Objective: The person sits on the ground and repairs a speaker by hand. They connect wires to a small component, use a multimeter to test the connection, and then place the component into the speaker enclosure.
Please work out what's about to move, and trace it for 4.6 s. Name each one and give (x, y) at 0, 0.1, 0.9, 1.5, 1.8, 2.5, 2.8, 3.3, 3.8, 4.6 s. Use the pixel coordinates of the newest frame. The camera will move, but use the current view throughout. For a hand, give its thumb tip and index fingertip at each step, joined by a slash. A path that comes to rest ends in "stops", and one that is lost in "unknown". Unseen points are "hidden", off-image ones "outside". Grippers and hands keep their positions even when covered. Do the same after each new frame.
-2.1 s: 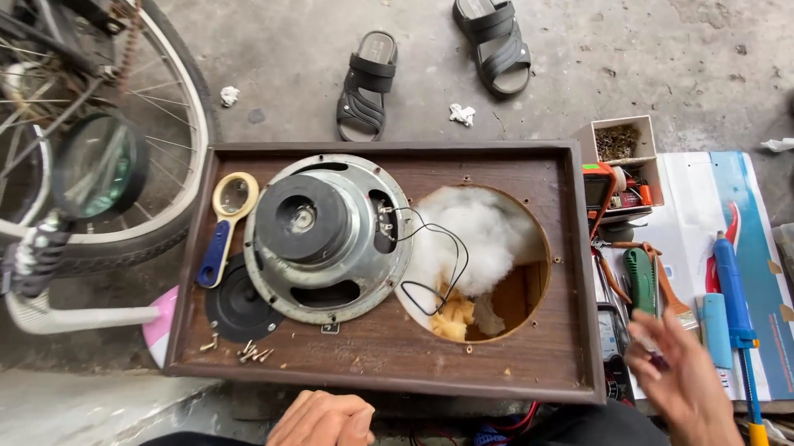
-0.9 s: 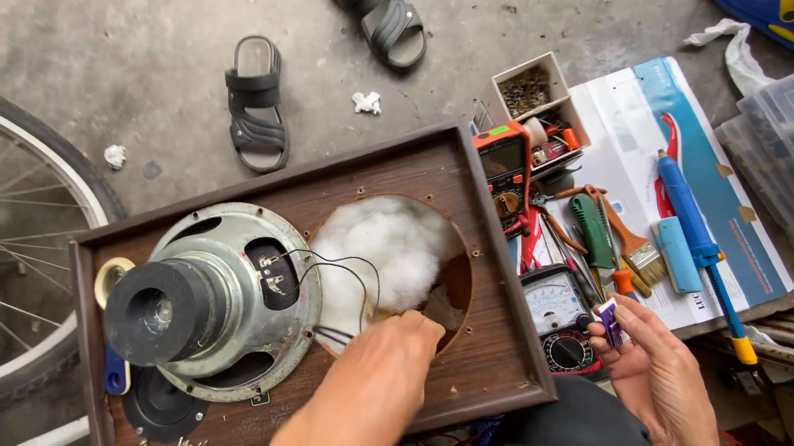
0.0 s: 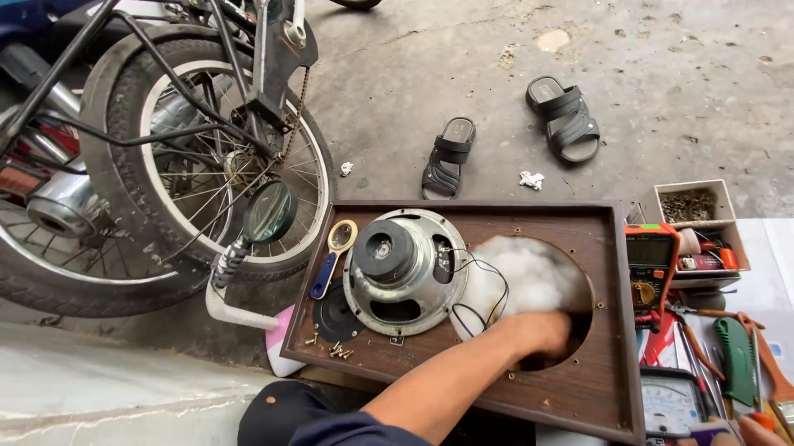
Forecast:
small purple and white packet: (720, 436) (719, 436) outside outside (403, 409) stops
crumpled white tissue: hidden hidden outside (401, 414) (382, 396) stops
small spool of solder wire: hidden hidden hidden hidden hidden (473, 426) (448, 444) outside outside (778, 246)
left hand: (563, 348)/(553, 341) (564, 342)/(552, 339) outside (411, 410)/(410, 406) (390, 413)/(380, 399) (415, 444)/(402, 421) outside/(415, 441) outside outside (483, 340)/(469, 356)

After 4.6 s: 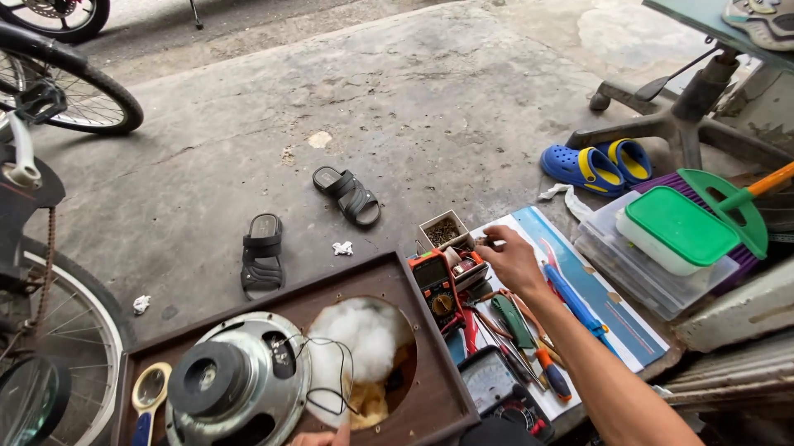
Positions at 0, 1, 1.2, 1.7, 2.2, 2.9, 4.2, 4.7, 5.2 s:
small spool of solder wire: (485, 243) (466, 248) stops
thin black speaker wire: (337, 378) (337, 378) (337, 378) (337, 378) (337, 378) (355, 346) (335, 367) (343, 362) (329, 371)
left hand: (342, 416)/(337, 440) (362, 402)/(359, 419) (341, 421)/outside outside outside outside (349, 440)/(329, 413) (343, 409)/(323, 382) (300, 396)/(311, 388)
right hand: (477, 245)/(485, 231) (462, 254)/(468, 241) (465, 260)/(469, 247) (383, 362)/(384, 345) (320, 371)/(320, 352) (371, 375)/(355, 347) (355, 372)/(352, 365) (366, 358)/(364, 347) (362, 402)/(350, 396)

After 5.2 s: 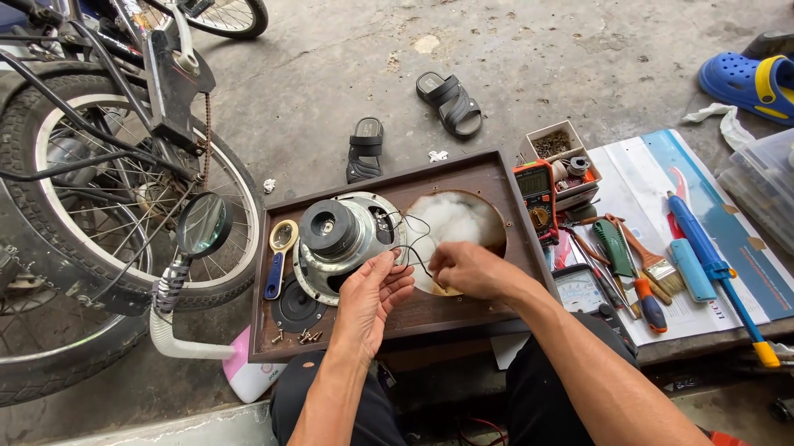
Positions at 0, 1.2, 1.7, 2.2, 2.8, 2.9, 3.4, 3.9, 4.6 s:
thin black speaker wire: (414, 247) (452, 220) (479, 192) (483, 192) (473, 183) (474, 183) (472, 189) (461, 234) (454, 232)
white fluffy stuffing: (448, 223) (448, 223) (443, 215) (443, 204) (447, 185) (447, 187) (455, 186) (439, 238) (441, 213)
yellow fibrous wadding: (448, 289) (466, 292) (452, 293) (455, 268) (446, 250) (453, 258) (454, 268) hidden hidden
left hand: (390, 255)/(398, 254) (444, 298)/(444, 298) (440, 293)/(437, 278) (444, 283)/(432, 270) (410, 247)/(420, 236) (421, 262)/(432, 249) (446, 256)/(439, 252) (470, 290)/(471, 284) (458, 272)/(436, 245)
right hand: (441, 274)/(430, 270) (468, 224)/(472, 235) (497, 200)/(510, 215) (502, 194)/(514, 210) (488, 185)/(494, 199) (488, 185)/(493, 199) (491, 195)/(504, 212) (487, 227)/(476, 237) (459, 239)/(465, 226)

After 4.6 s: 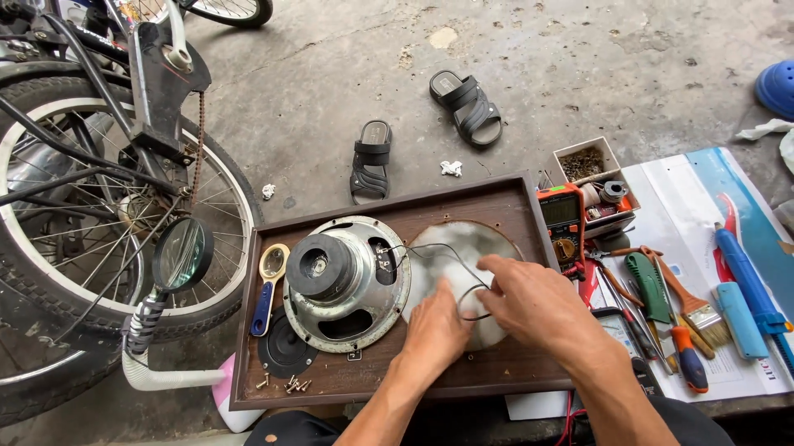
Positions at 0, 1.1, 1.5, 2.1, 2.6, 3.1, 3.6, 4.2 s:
thin black speaker wire: (470, 280) (491, 292) (482, 268) (469, 280) (477, 290) (475, 291) (457, 277) (458, 269)
white fluffy stuffing: (457, 265) (455, 271) (446, 269) (434, 283) stops
left hand: (472, 318)/(447, 282) (510, 352)/(508, 358) (509, 352)/(506, 350) (489, 321)/(480, 298) (468, 300)/(483, 295) (461, 299)/(466, 296) (440, 294)/(448, 289) (438, 283)/(447, 287)
right hand: (476, 288)/(484, 269) (511, 260)/(498, 257) (482, 260)/(478, 256) (467, 259)/(470, 264) (486, 268)/(485, 289) (490, 300)/(486, 300) (492, 282)/(490, 290) (505, 272)/(503, 281)

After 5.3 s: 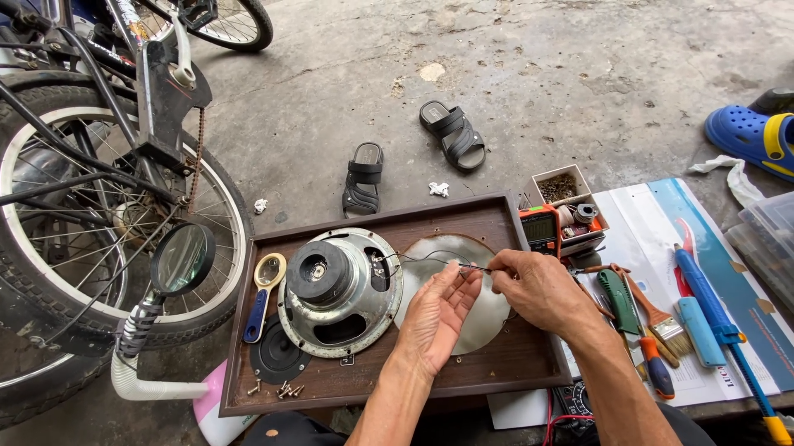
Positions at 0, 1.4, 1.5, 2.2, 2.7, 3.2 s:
thin black speaker wire: (462, 264) (459, 275) (458, 281) (437, 276) (437, 285) (437, 299)
left hand: (457, 265)/(459, 270) (439, 279)/(439, 272) (443, 289)/(443, 280) (369, 360)/(366, 330) (224, 340)/(226, 310) (215, 333)/(213, 304)
right hand: (499, 274)/(487, 281) (517, 261)/(511, 260) (505, 267)/(497, 259) (468, 273)/(459, 266) (278, 293)/(319, 242) (284, 282)/(332, 255)

